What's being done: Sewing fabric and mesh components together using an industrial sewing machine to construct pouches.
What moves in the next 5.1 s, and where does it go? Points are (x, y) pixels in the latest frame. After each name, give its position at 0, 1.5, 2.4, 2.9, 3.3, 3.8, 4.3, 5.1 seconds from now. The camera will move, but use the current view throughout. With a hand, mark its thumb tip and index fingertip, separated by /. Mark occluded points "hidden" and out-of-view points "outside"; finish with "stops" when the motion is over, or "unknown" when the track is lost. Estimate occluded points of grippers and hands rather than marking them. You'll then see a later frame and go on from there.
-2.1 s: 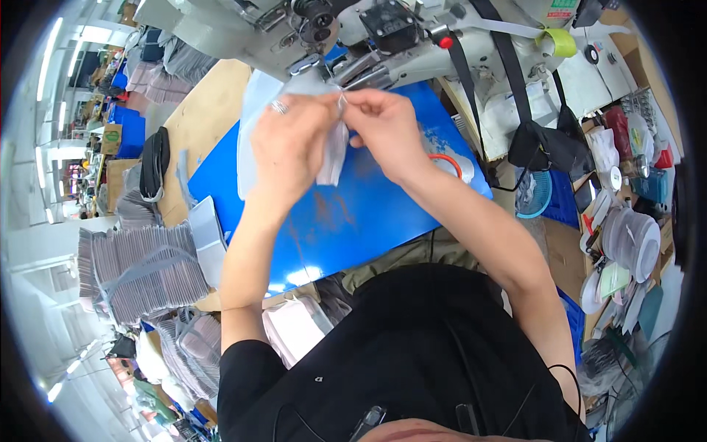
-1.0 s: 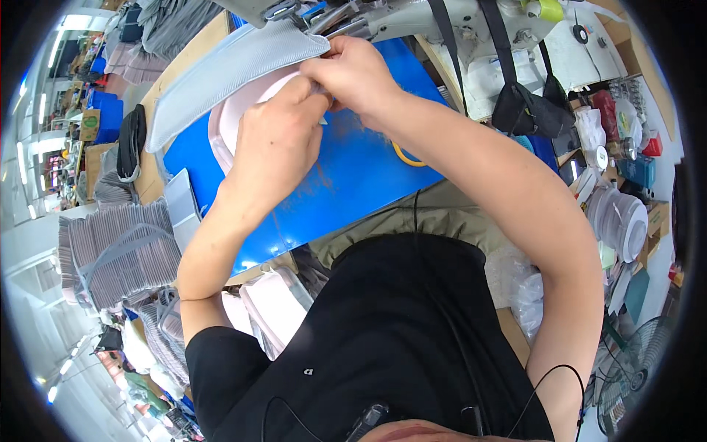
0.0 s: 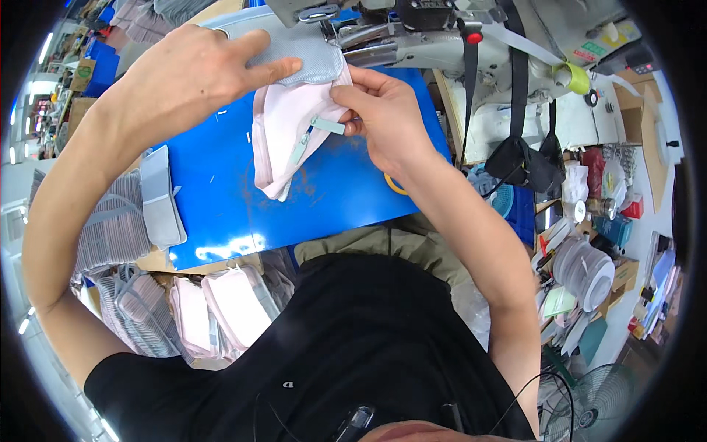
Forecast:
grey mesh and pink fabric pouch: (289, 94) (310, 108) (281, 84) (296, 82) (270, 98) (294, 117) (273, 116) (287, 138)
left hand: (231, 66)/(304, 56) (302, 142)/(300, 124) (334, 106)/(343, 100) (325, 132)/(304, 91) (298, 147)/(329, 119) (295, 103)/(314, 55) (236, 76)/(309, 64) (311, 106)/(314, 76)
right hand: (333, 92)/(326, 73) (363, 144)/(360, 117) (339, 97)/(331, 88) (322, 53)/(324, 56) (323, 81)/(333, 66) (332, 88)/(328, 70) (337, 95)/(327, 77) (338, 83)/(337, 68)

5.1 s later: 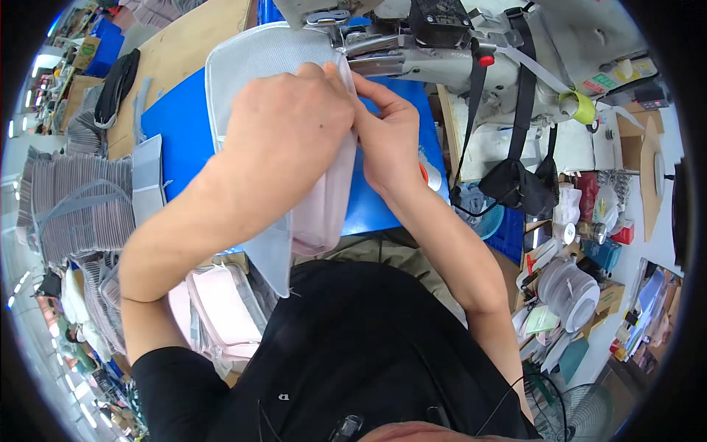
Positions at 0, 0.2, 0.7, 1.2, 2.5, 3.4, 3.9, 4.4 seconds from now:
grey mesh and pink fabric pouch: (282, 144) (280, 141) (314, 135) (302, 145) (295, 92) (251, 74) (223, 97) (259, 107)
left hand: (309, 113)/(314, 83) (322, 116)/(325, 83) (350, 133)/(335, 94) (334, 220)/(347, 208) (262, 99)/(289, 50) (242, 76)/(304, 56) (294, 107)/(299, 77) (312, 124)/(318, 78)
right hand: (339, 91)/(340, 75) (338, 97)/(335, 80) (357, 143)/(350, 113) (363, 207)/(353, 180) (322, 77)/(326, 66) (333, 80)/(331, 69) (331, 74)/(331, 64) (335, 94)/(328, 77)

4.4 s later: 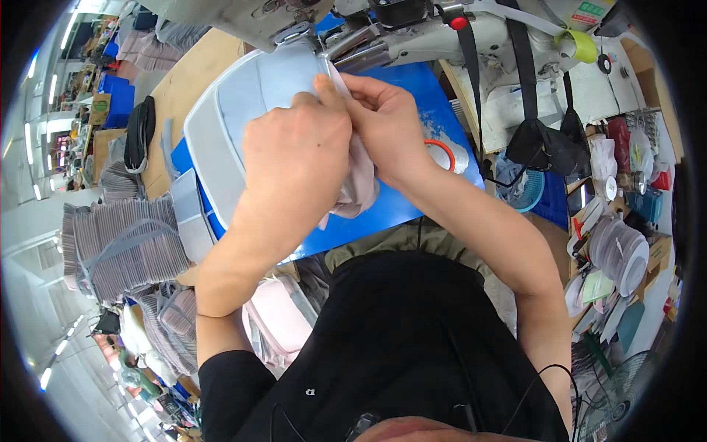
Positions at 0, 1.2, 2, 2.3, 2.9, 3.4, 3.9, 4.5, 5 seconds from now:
grey mesh and pink fabric pouch: (265, 127) (287, 132) (286, 111) (268, 101) (296, 98) (256, 101) (226, 113) (204, 132) (237, 160)
left hand: (317, 131)/(311, 87) (336, 157)/(336, 128) (341, 135)/(348, 125) (323, 113)/(331, 101) (294, 107)/(285, 58) (271, 116)/(310, 79) (269, 107)/(306, 77) (282, 102)/(298, 72) (303, 107)/(303, 72)
right hand: (333, 97)/(324, 83) (345, 141)/(332, 116) (348, 125)/(339, 103) (332, 98)/(324, 82) (315, 81)/(324, 73) (323, 93)/(338, 74) (326, 85)/(327, 75) (323, 75)/(325, 71) (322, 77)/(324, 74)

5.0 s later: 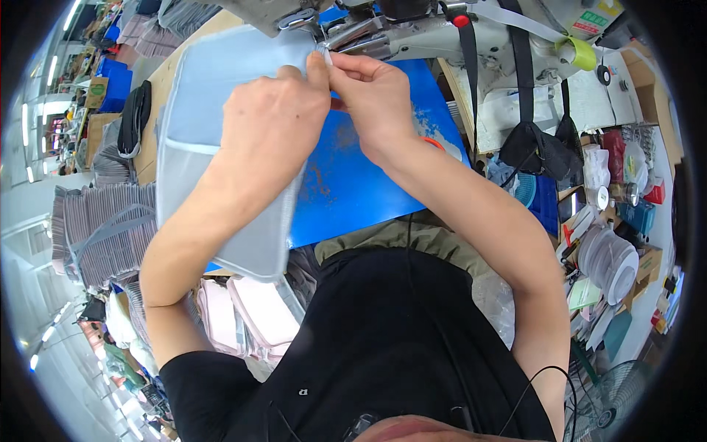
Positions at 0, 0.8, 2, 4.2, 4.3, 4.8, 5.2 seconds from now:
grey mesh and pink fabric pouch: (232, 144) (319, 134) (297, 143) (277, 147) (279, 152) (287, 156) (282, 165)
scissors with red and yellow handles: (431, 143) (431, 143) (431, 143) (431, 143) (392, 149) (351, 158) (366, 155)
left hand: (301, 95)/(305, 60) (263, 121)/(242, 108) (212, 129)/(218, 115) (246, 180)/(249, 163) (250, 181)/(262, 163) (253, 184)/(264, 165) (254, 195)/(266, 177)
right hand: (323, 66)/(324, 64) (343, 112)/(347, 89) (370, 107)/(375, 99) (523, 112)/(531, 86) (425, 168)/(427, 131) (370, 187)/(366, 143) (394, 169)/(393, 137)

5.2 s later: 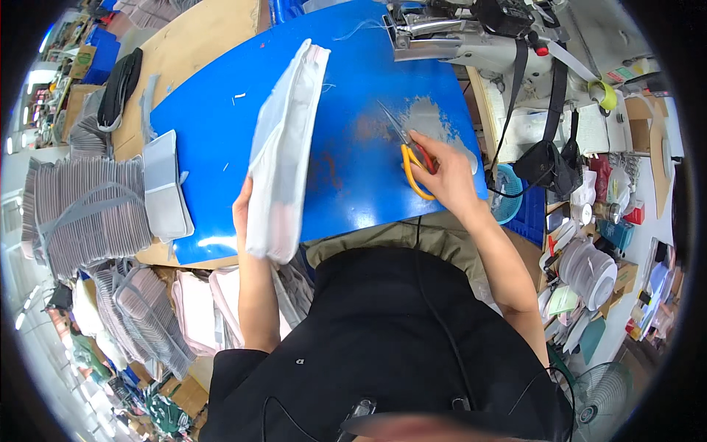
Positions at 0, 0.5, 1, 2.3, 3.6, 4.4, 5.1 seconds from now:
grey mesh and pink fabric pouch: (283, 152) (328, 169) (323, 166) hidden hidden hidden hidden
scissors with red and yellow handles: (410, 150) hidden hidden (441, 159) (441, 151) (418, 147) (418, 147)
pink fabric pouch shell: (232, 301) (232, 301) (232, 301) (232, 301) (232, 301) (282, 215) (275, 218)
left hand: (251, 183)/(263, 165) (184, 200)/(215, 159) (206, 197)/(204, 176) (404, 42)/(391, 34) (282, 237)/(274, 233) (295, 138)/(295, 139) (200, 195)/(193, 187)
right hand: (411, 168)/(414, 135) (382, 153)/(390, 112) (384, 146)/(397, 117) (443, 183)/(437, 133) (439, 171)/(444, 141) (328, 149)/(321, 129) (288, 159)/(283, 137)

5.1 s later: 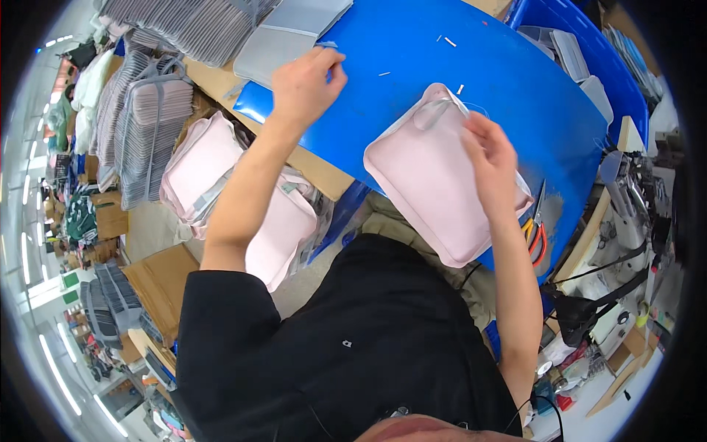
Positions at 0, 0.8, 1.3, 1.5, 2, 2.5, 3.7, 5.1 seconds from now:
pink fabric pouch shell: (442, 177) (477, 186) (477, 186) (477, 186) (477, 186) (505, 145) (607, 225) hidden
grey panel with mesh pocket: (289, 35) (331, 88) (303, 84) (344, 105) (449, 204) (463, 194) (535, 230) (563, 166)
left hand: (341, 73)/(340, 58) (357, 96)/(359, 68) (264, 70)/(229, 50) (273, 115)/(227, 84) (429, 125)/(422, 124) (444, 107)/(441, 103) (530, 120)/(528, 116) (632, 79)/(630, 70)
right hand: (463, 136)/(471, 116) (409, 125)/(415, 113) (387, 133)/(401, 114) (404, 104)/(405, 94) (483, 182)/(485, 188) (504, 173)/(504, 169) (548, 229)/(545, 218) (611, 191)/(603, 169)

